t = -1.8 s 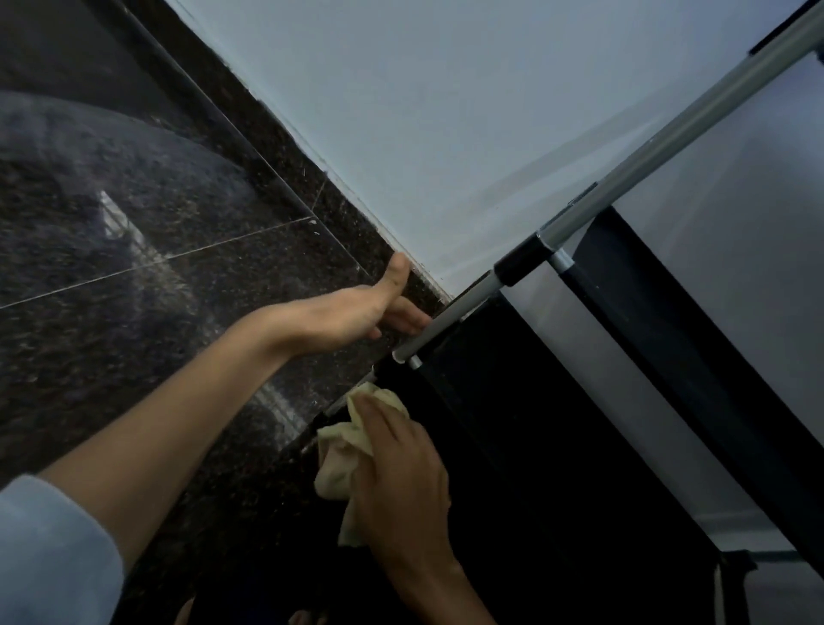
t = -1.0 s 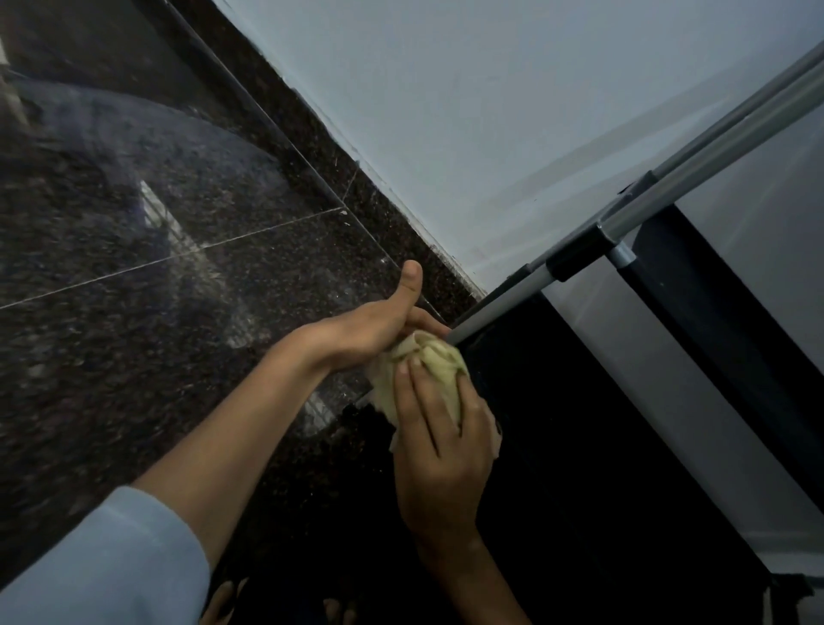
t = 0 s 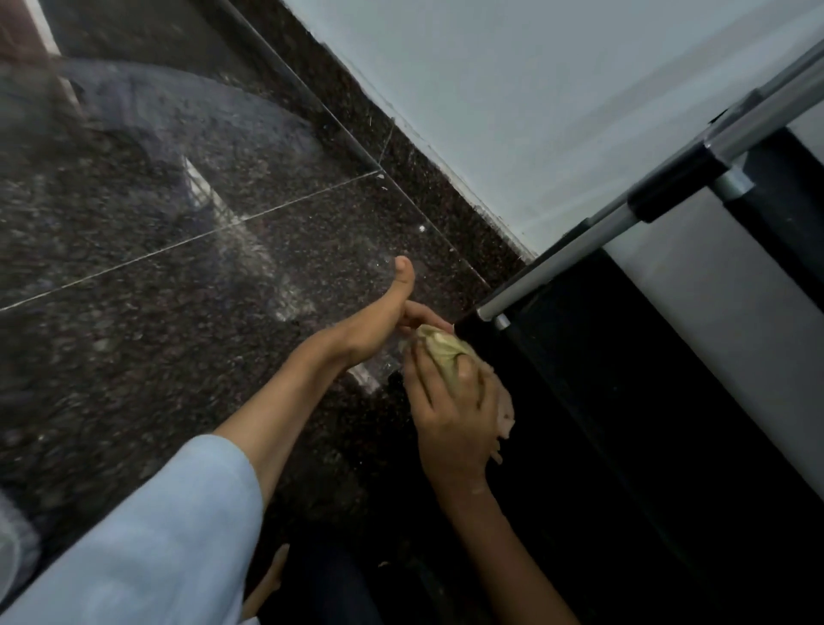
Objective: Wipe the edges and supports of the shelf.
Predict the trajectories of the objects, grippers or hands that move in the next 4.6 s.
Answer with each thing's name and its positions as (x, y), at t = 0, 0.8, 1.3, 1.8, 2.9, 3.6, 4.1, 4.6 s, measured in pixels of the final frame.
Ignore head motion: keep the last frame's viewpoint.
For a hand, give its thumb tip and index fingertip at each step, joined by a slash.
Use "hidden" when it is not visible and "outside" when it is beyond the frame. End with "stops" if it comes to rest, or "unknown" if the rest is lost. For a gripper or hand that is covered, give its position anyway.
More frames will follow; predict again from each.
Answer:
yellow rag: (456, 378) (412, 401) (404, 366) (427, 432) (417, 422) (380, 417) (390, 425) (441, 340)
left hand: (406, 257)/(452, 336) (400, 291)/(437, 348) (394, 293)/(430, 353) (366, 331)/(403, 365) (352, 343)/(395, 362) (356, 335)/(400, 371) (356, 336)/(401, 371) (357, 348)/(389, 359)
right hand: (428, 375)/(417, 344) (391, 437)/(396, 392) (375, 387)/(376, 371) (409, 426)/(424, 409) (409, 415)/(417, 385) (387, 393)/(393, 363) (389, 400)/(400, 372) (415, 348)/(443, 304)

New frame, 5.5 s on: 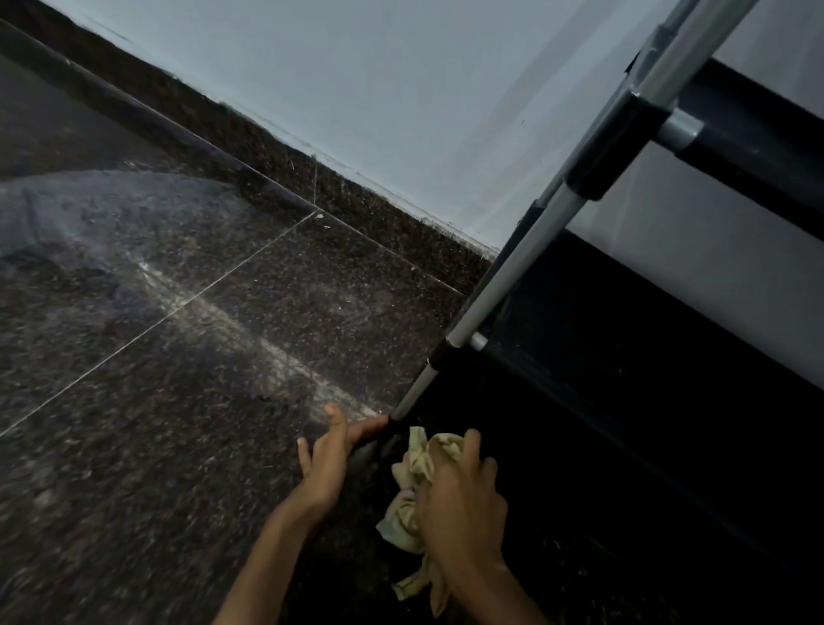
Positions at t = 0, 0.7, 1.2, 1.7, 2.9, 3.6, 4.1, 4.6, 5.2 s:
yellow rag: (417, 500) outside hidden hidden hidden hidden hidden hidden outside

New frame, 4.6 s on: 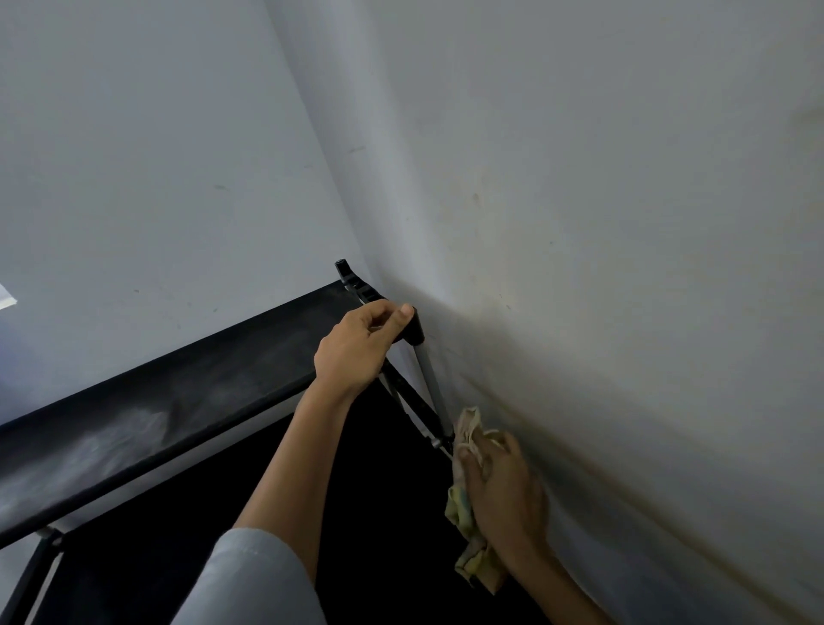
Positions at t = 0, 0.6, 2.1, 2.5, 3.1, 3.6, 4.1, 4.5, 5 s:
yellow rag: (471, 483) (455, 496) (458, 472) (461, 491) (491, 532) (507, 598) (486, 545) (485, 541) (486, 551)
left hand: (409, 298)/(410, 321) (406, 310)/(406, 303) (433, 444)/(449, 413) (429, 444)/(451, 416) (427, 448)/(448, 418) (431, 449)/(448, 411) (456, 501)/(451, 479) (476, 491)/(484, 492) (474, 495)/(483, 499)
right hand: (468, 442)/(469, 431) (450, 456)/(457, 444) (447, 450)/(457, 440) (451, 459)/(462, 451) (480, 486)/(485, 484) (486, 554)/(498, 559) (478, 513)/(485, 504) (487, 512)/(482, 498) (483, 525)/(485, 513)

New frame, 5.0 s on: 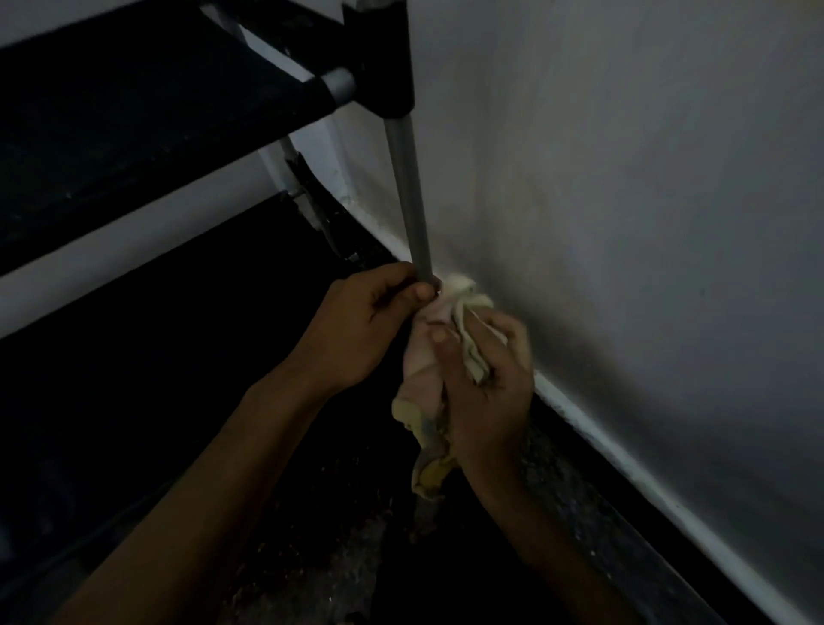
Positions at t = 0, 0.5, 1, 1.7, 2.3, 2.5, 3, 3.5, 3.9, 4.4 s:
yellow rag: (444, 371) (438, 408) (433, 380) (434, 408) (438, 414) (442, 419) (443, 427) (457, 476) (438, 426) (446, 452)
right hand: (443, 330)/(445, 312) (444, 353)/(443, 356) (415, 325)/(426, 321) (437, 362)/(443, 350) (431, 418)/(440, 395) (435, 417)/(457, 411) (435, 421)/(449, 398) (456, 425)/(453, 417) (436, 442)/(449, 429) (438, 384)/(460, 382)

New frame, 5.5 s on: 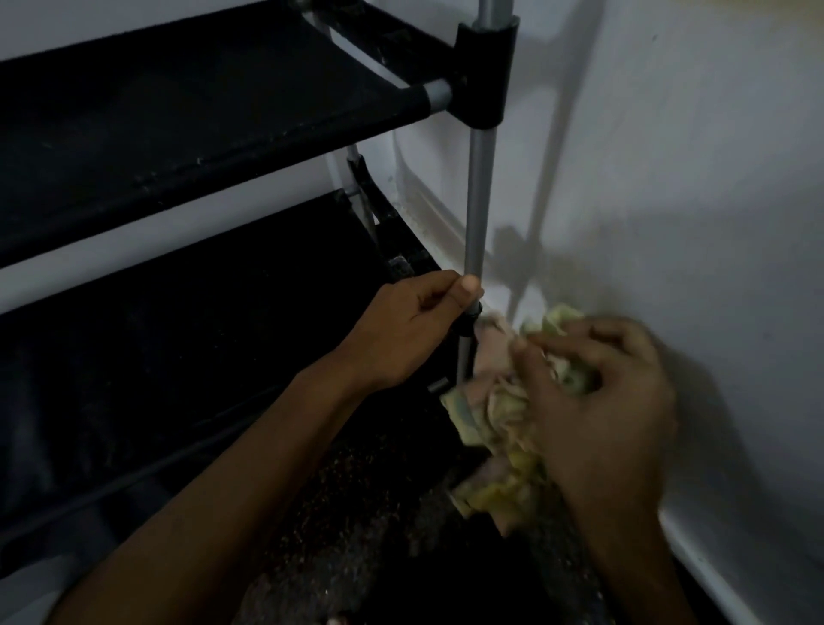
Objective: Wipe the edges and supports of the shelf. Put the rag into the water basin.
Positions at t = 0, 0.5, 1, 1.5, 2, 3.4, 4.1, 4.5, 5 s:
yellow rag: (505, 410) (473, 424) (461, 369) (450, 429) (457, 466) (416, 503) hidden hidden hidden
left hand: (474, 275)/(489, 299) (470, 272)/(490, 299) (474, 268)/(490, 297) (472, 270)/(490, 287) (469, 274)/(488, 292) outside/(18, 609) unknown
right hand: (516, 334)/(524, 335) (480, 357)/(491, 361) (455, 353)/(458, 345) (444, 415)/(454, 395) (458, 407)/(468, 405) (339, 423)/(330, 410) unknown

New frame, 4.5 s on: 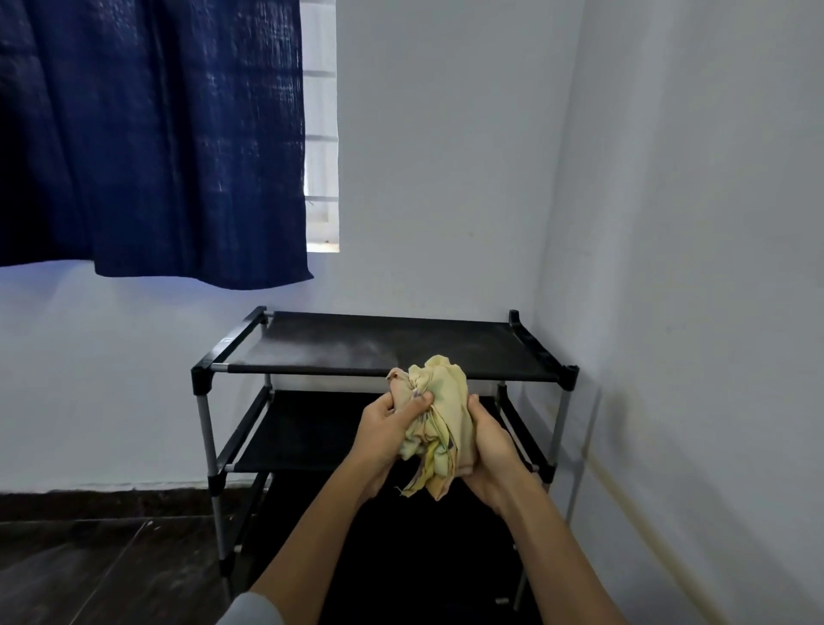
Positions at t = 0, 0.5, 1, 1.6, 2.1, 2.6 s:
yellow rag: (434, 423) (352, 463) outside outside outside outside
left hand: (431, 396)/(432, 400) (338, 437)/(343, 444) outside outside outside outside
right hand: (469, 397)/(435, 405) (377, 436)/(356, 442) outside outside outside outside

